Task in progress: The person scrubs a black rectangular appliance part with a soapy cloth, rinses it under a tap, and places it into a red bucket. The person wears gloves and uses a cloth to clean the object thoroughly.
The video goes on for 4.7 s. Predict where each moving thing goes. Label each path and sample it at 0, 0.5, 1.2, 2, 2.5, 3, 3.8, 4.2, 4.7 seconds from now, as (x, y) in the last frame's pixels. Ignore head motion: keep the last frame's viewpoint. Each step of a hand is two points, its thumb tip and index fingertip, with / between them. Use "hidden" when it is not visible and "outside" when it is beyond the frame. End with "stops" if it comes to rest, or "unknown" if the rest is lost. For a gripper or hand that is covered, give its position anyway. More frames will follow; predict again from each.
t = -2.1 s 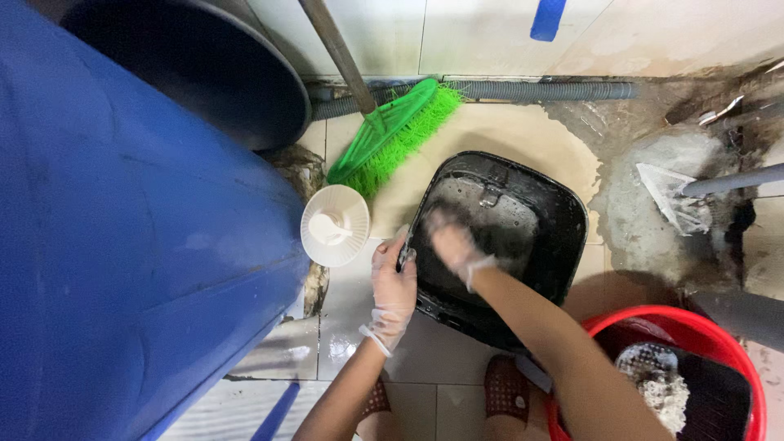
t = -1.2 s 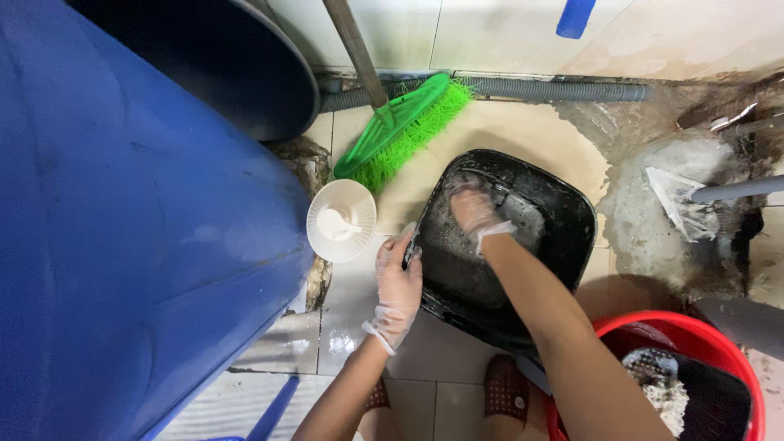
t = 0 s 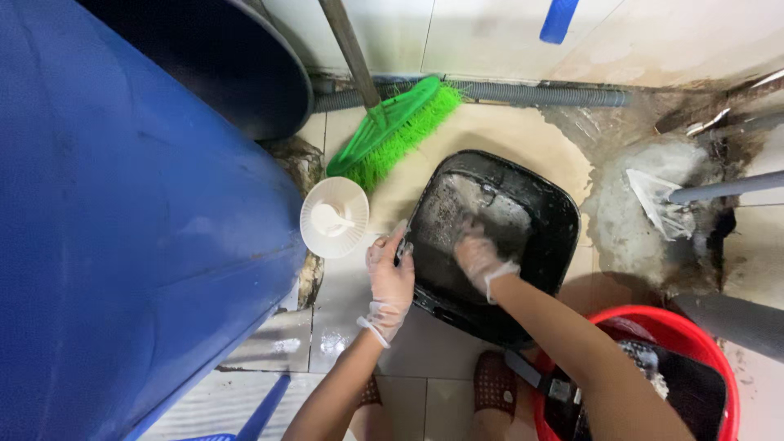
gray steel wool scrubber: (468, 229) (459, 220) (433, 244) (447, 227) (472, 188) (424, 239) (470, 241) (464, 247) (462, 246)
right hand: (470, 243)/(468, 228) (471, 231)/(455, 210) (441, 256)/(438, 247) (449, 238)/(441, 230) (464, 193)/(465, 190) (427, 253)/(421, 236) (474, 254)/(468, 228) (466, 253)/(474, 257) (467, 263)/(463, 246)

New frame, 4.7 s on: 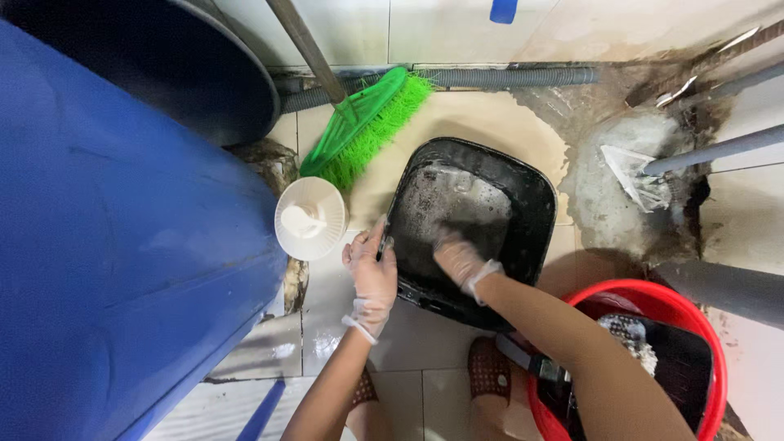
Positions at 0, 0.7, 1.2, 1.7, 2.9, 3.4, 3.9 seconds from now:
gray steel wool scrubber: (446, 235) (490, 192) (494, 196) (483, 194) (406, 242) (418, 253) (472, 240)
right hand: (453, 251)/(447, 235) (480, 215)/(479, 207) (487, 221)/(481, 209) (477, 202)/(481, 196) (409, 249)/(402, 237) (420, 262)/(412, 253) (484, 250)/(471, 236)

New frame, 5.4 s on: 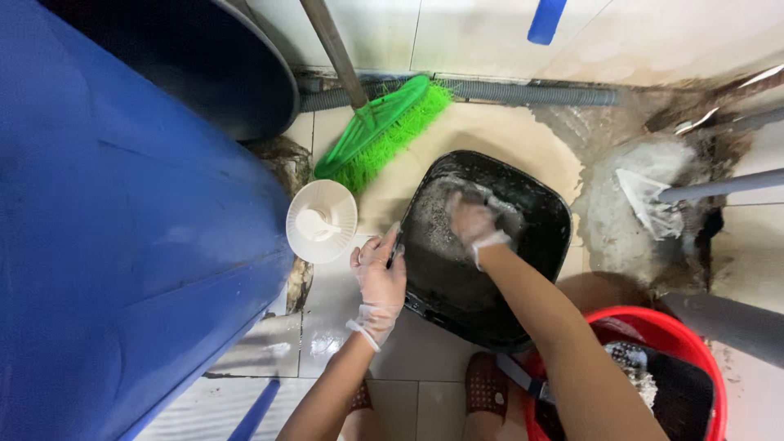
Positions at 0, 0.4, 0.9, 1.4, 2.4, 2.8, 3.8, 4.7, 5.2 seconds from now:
black air fryer drawer with silver front: (484, 247) (488, 243) (493, 246) (491, 248) (494, 246) (488, 246) (494, 244) (483, 241) (458, 228)
gray steel wool scrubber: (467, 198) (442, 203) (470, 192) (475, 211) (456, 184) (488, 254) (440, 199) (494, 270) (572, 285)
left hand: (401, 256)/(396, 225) (403, 255)/(398, 225) (406, 255)/(401, 227) (407, 253)/(402, 223) (409, 256)/(403, 228) (410, 255)/(403, 228) (409, 251)/(406, 225) (432, 264)/(412, 231) (487, 321)/(497, 312)
right hand: (467, 216)/(459, 189) (439, 209)/(440, 194) (464, 212)/(463, 187) (445, 241)/(461, 195) (453, 204)/(446, 193) (492, 267)/(486, 259) (425, 206)/(428, 208) (495, 276)/(488, 270) (592, 271)/(580, 262)

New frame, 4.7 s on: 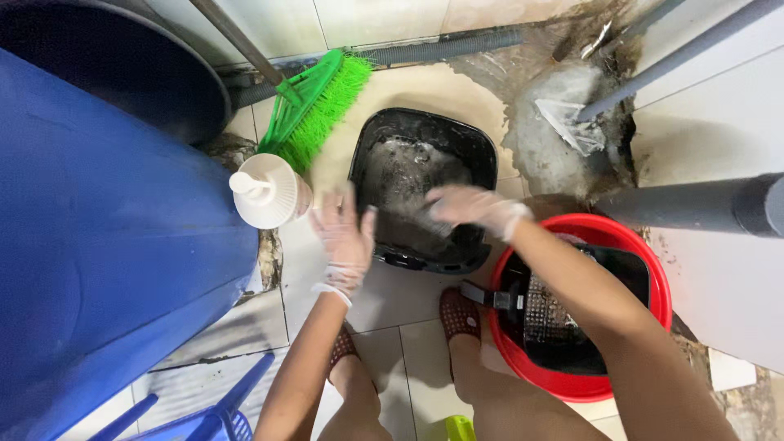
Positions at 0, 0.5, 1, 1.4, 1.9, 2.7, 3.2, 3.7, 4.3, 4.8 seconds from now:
black air fryer drawer with silver front: (423, 190) (406, 188) (423, 170) (416, 190) (409, 213) (443, 225) (401, 195) (409, 199) (418, 202) (418, 202)
gray steel wool scrubber: (437, 213) (502, 208) (557, 231) (548, 255) (615, 279) (587, 307) hidden hidden hidden hidden
white stringy cloth: (599, 297) (599, 297) (599, 297) (599, 297) (599, 297) (599, 297) (602, 279) (417, 234) (296, 188) (296, 186)
left hand: (372, 212)/(348, 186) (445, 261)/(452, 252) (453, 251)/(447, 219) (438, 228)/(430, 202) (408, 187)/(386, 181) (470, 213)/(431, 188) (482, 241)/(456, 218) (484, 242)/(473, 236) (258, 213)/(239, 174) (263, 214)/(253, 179)
right hand: (437, 216)/(435, 215) (515, 191)/(505, 187) (583, 216)/(568, 211) (577, 239)/(557, 232) (642, 281)/(645, 276) (568, 312)/(586, 293) (645, 297)/(633, 263) (421, 265)/(418, 225) (287, 174)/(275, 153) (301, 165)/(281, 165)

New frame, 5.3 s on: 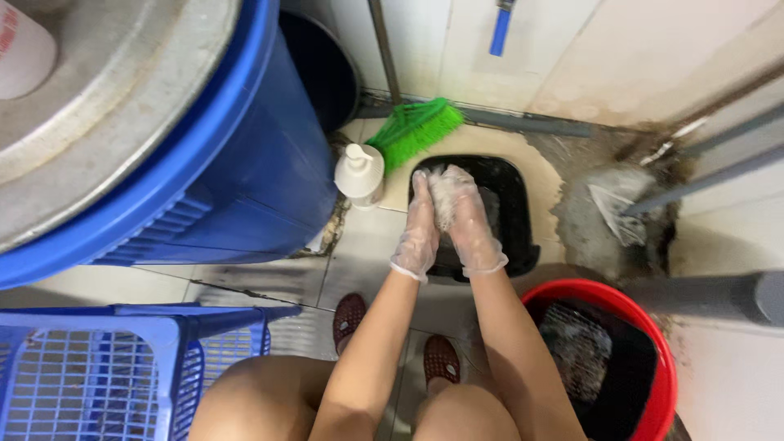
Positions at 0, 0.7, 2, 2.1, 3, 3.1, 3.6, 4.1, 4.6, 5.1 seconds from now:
black air fryer drawer with silver front: (473, 217) (473, 217) (473, 217) (473, 217) (473, 217) (470, 217) (468, 214) (465, 250) (455, 253) (439, 217)
white stringy cloth: (443, 196) (489, 245) (528, 254) (541, 257) (562, 267) (569, 265) (570, 281) (564, 269) (519, 262) (498, 269)
left hand: (418, 178)/(428, 172) (474, 203)/(488, 199) (528, 267)/(522, 242) (543, 302)/(530, 255) (505, 291)/(484, 243) (483, 286)/(475, 245) (464, 266)/(465, 264) (487, 257)/(474, 247) (478, 304)/(459, 274) (469, 279)/(454, 265)
right hand: (462, 172)/(447, 168) (511, 228)/(490, 228) (572, 243)/(541, 224) (563, 245)/(540, 227) (556, 253)/(566, 243) (565, 256)/(570, 247) (578, 265)/(578, 262) (560, 261)/(577, 246) (497, 269)/(527, 250) (499, 268)/(518, 258)

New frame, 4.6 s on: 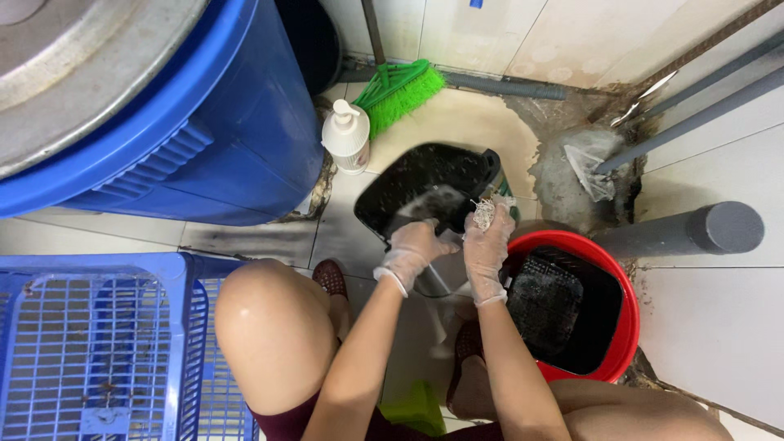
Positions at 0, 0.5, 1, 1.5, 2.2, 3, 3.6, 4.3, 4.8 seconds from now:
black air fryer drawer with silver front: (431, 211) (416, 178) (420, 169) (418, 169) (419, 178) (416, 176) (416, 178) (454, 197) (453, 197)
white stringy cloth: (489, 212) (471, 226) (451, 233) (453, 228) (454, 231) (451, 237) (466, 218) (518, 212) (492, 157)
left hand: (452, 252)/(434, 227) (444, 236)/(430, 224) (442, 235)/(429, 226) (439, 240)/(429, 228) (436, 243)/(428, 231) (437, 240)/(428, 229) (436, 242)/(430, 230) (464, 220)/(444, 201) (433, 195)/(427, 207)
right hand: (469, 219)/(496, 201) (472, 224)/(490, 214) (449, 232)/(447, 225) (454, 226)/(454, 222) (452, 229)/(451, 224) (455, 235)/(456, 226) (475, 213)/(477, 207) (525, 210)/(544, 208) (478, 166)/(484, 161)

